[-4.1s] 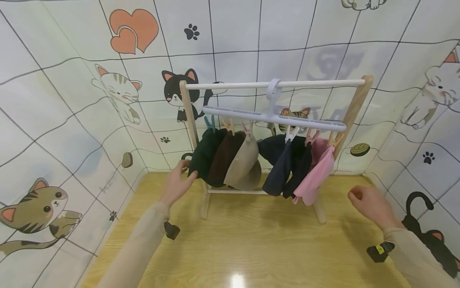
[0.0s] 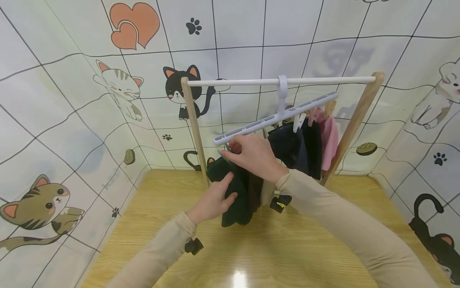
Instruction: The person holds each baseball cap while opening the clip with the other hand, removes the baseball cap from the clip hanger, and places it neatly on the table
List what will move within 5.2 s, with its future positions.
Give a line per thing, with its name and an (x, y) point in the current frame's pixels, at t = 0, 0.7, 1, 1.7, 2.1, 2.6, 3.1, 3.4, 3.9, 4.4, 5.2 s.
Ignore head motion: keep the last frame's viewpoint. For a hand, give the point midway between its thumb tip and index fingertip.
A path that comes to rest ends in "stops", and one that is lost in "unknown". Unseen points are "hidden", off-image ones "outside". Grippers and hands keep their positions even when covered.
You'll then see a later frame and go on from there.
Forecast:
dark green baseball cap: (231, 190) (232, 196) (230, 197) (225, 198) (228, 201) (228, 205) (235, 227) (232, 225) (227, 218) (218, 211) (215, 219)
left hand: (241, 187) (247, 191) (244, 194) (237, 197) (236, 194) (235, 198) (230, 204) (228, 203) (219, 196) (209, 189) (201, 210)
right hand: (228, 151) (231, 157) (231, 157) (230, 159) (230, 157) (231, 155) (231, 159) (233, 161) (231, 149) (242, 124) (254, 121)

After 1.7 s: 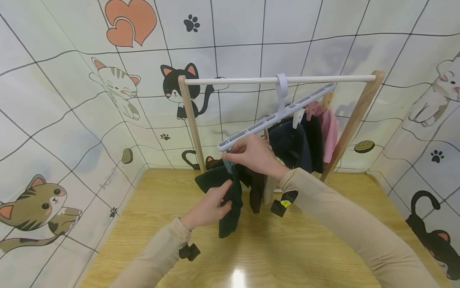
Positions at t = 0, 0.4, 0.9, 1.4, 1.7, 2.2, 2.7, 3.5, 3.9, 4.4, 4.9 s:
dark green baseball cap: (224, 198) (227, 201) (228, 204) (235, 226) (231, 225) (226, 217) (218, 210) (214, 218) (213, 225) (213, 220) (209, 223)
left hand: (237, 196) (235, 193) (235, 198) (230, 203) (227, 203) (218, 195) (208, 188) (200, 210) (197, 209) (194, 206) (186, 207)
right hand: (229, 158) (229, 156) (230, 154) (230, 158) (232, 160) (230, 148) (241, 123) (254, 120) stops

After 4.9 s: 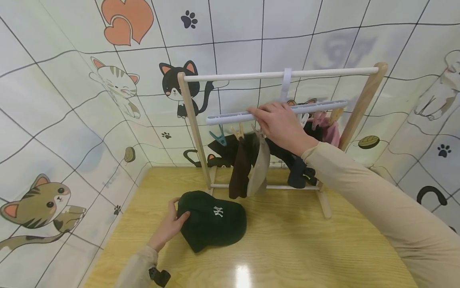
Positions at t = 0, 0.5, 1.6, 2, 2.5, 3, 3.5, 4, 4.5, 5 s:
dark brown baseball cap: (239, 164) (239, 164) (240, 163) (240, 163) (244, 165) (247, 168) (252, 179) (257, 183) (258, 185) (260, 187)
left hand: (188, 205) (195, 193) (240, 175) (247, 158) (249, 163) (253, 165) (260, 177) (262, 184) stops
right hand: (254, 115) (254, 114) (254, 114) (253, 114) (256, 117) (254, 139) (251, 147) (257, 150) stops

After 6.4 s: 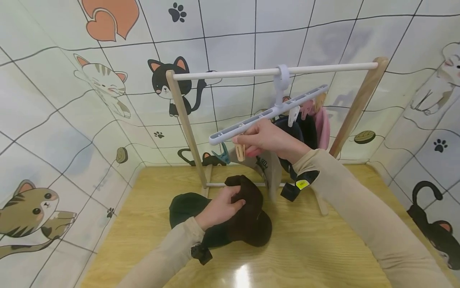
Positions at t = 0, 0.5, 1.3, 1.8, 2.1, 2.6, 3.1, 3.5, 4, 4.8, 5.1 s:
dark brown baseball cap: (249, 212) (236, 209) (231, 213) (233, 218) (233, 218) (222, 214) (216, 216) (216, 217) (217, 217) (219, 220) (219, 220)
left hand: (245, 202) (234, 199) (226, 198) (223, 195) (220, 195) (212, 190) (197, 196) (195, 199) (194, 198) (200, 175) (217, 173)
right hand: (243, 146) (242, 145) (240, 114) (243, 113) (248, 115) (250, 115) stops

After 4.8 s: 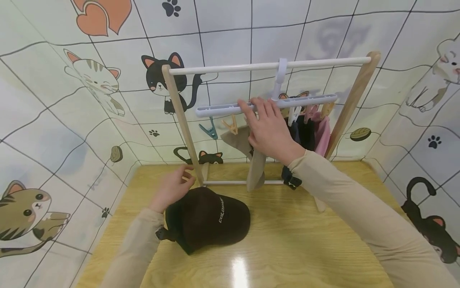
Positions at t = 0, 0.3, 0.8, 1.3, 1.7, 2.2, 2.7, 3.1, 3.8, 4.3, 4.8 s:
beige baseball cap: (251, 154) (251, 154) (251, 154) (251, 154) (252, 156) (251, 155) (248, 153) (246, 154) (249, 164) (250, 165) (246, 165)
left hand: (197, 174) (213, 171) (236, 168) (261, 166) (264, 167) (268, 159) (259, 160) (257, 162) (265, 168) (265, 168) (259, 168)
right hand: (249, 115) (249, 116) (249, 116) (249, 117) (249, 118) (247, 120) (251, 117) (259, 123) (256, 121) (256, 117) (252, 120)

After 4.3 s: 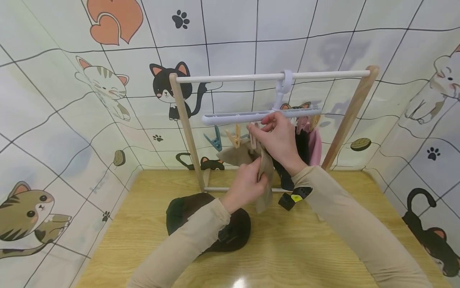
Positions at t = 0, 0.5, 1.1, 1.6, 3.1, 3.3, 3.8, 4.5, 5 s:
beige baseball cap: (257, 170) (253, 170) (262, 187) (261, 197) (247, 215) (242, 217) (234, 223) (229, 226) (228, 227)
left hand: (267, 174) (262, 174) (263, 183) (258, 190) (246, 206) (240, 208) (228, 215) (213, 217) (209, 222)
right hand: (260, 125) (255, 128) (255, 125) (253, 129) (251, 121) (252, 122) (252, 123) stops

